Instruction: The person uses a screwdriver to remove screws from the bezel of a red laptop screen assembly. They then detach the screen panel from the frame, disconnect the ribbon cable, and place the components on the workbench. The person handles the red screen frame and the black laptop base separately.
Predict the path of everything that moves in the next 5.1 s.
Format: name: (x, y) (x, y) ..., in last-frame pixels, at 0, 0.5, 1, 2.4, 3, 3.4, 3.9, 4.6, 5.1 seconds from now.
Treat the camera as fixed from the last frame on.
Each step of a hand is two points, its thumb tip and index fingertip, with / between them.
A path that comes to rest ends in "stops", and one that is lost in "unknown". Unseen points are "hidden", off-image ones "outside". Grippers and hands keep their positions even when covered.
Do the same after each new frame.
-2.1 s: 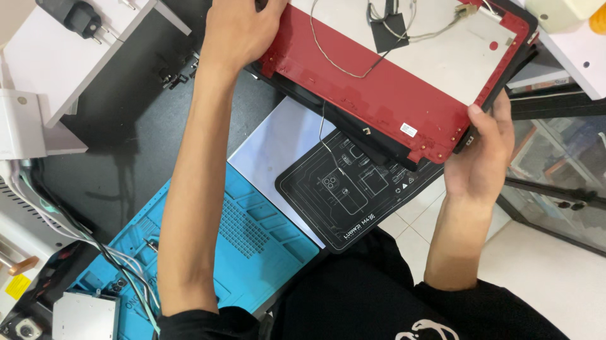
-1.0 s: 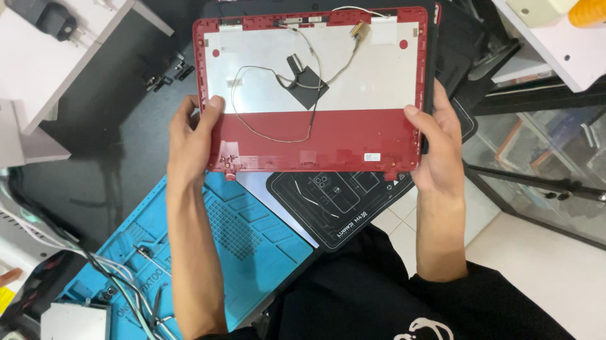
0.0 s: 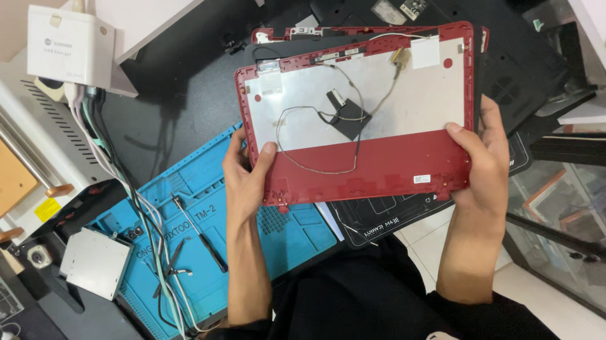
stack of red and black laptop lids and bezels: (358, 117) (248, 154) (233, 135) stops
black laptop with stickers and orange latch: (507, 57) (507, 57) (507, 57) (507, 57) (463, 64) (457, 68) (463, 71) (330, 180) (313, 242)
left hand: (271, 145)/(262, 129) (196, 205)/(186, 189) (190, 189)/(189, 187) (188, 187)/(172, 193) (355, 59)/(340, 15) (365, 32)/(330, 21) (365, 23)/(326, 24) (260, 239)/(241, 225) (267, 306)/(257, 297)
right hand: (451, 127)/(462, 92) (319, 135)/(324, 94) (296, 106)/(295, 66) (332, 132)/(343, 90) (494, 140)/(550, 117) (499, 136)/(523, 119) (503, 139)/(532, 118) (434, 192)/(444, 139) (406, 230)/(392, 182)

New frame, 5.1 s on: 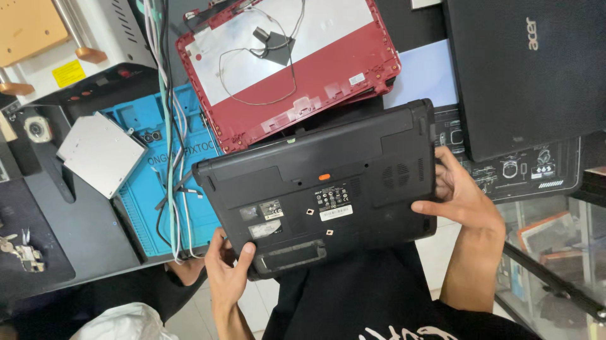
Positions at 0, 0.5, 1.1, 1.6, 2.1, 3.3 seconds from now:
stack of red and black laptop lids and bezels: (287, 61) (287, 61) (287, 61) (287, 61) (287, 61) (293, 46)
black laptop with stickers and orange latch: (322, 194) (314, 199) (310, 196) (309, 194) (319, 188) (319, 188)
left hand: (253, 242)/(243, 231) (250, 242)/(241, 241) (242, 230)/(224, 223) (241, 228)/(223, 225) (216, 116)/(192, 103) (215, 61)/(204, 65)
right hand: (417, 209)/(420, 159) (399, 212)/(404, 171) (383, 179)/(414, 182) (379, 172)/(411, 161) (412, 14)/(401, 16) (374, 5)/outside

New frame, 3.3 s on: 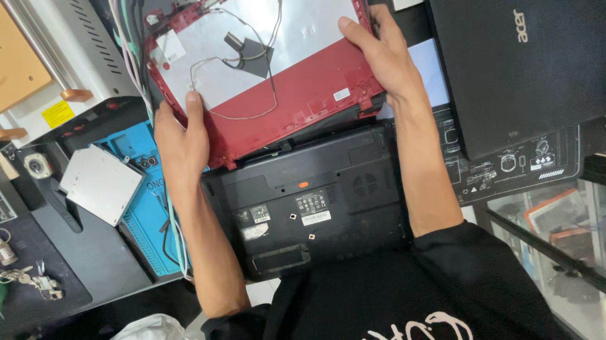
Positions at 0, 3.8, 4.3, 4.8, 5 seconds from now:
stack of red and black laptop lids and bezels: (268, 71) (520, 67) (531, 81) (576, 60) (576, 60)
right hand: (345, 24)/(351, 13) (524, 157)/(553, 132) (555, 159)/(590, 135) (567, 182)/outside (523, 165)/(517, 145)

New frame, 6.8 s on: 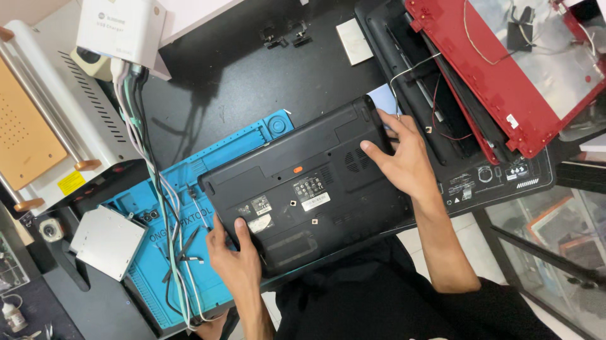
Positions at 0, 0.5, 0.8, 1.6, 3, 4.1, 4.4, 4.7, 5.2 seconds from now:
black laptop with stickers and orange latch: (305, 189) (305, 184) (307, 180) (308, 178) (292, 203) (280, 154) (276, 149) (271, 143) (270, 144)
small black hinge: (274, 40) (274, 40) (274, 40) (274, 35) (311, 21) stops
small black hinge: (299, 37) (299, 37) (299, 37) (300, 31) (323, 19) stops
left hand: (240, 222)/(216, 213) (242, 207)/(221, 215) (239, 200)/(221, 213) (273, 40)/(268, 14) (179, 250)/(179, 238) (215, 200)/(192, 189) (217, 196)/(196, 184) (212, 184)/(190, 175) (211, 184)/(189, 173)
right hand: (363, 145)/(377, 110) (359, 129)/(374, 104) (357, 126)/(375, 100) (313, 48)/(304, 23) (320, 130)/(319, 97) (346, 88)/(346, 48) (337, 85)/(335, 53) (318, 79)/(314, 53) (265, 143)/(256, 123)

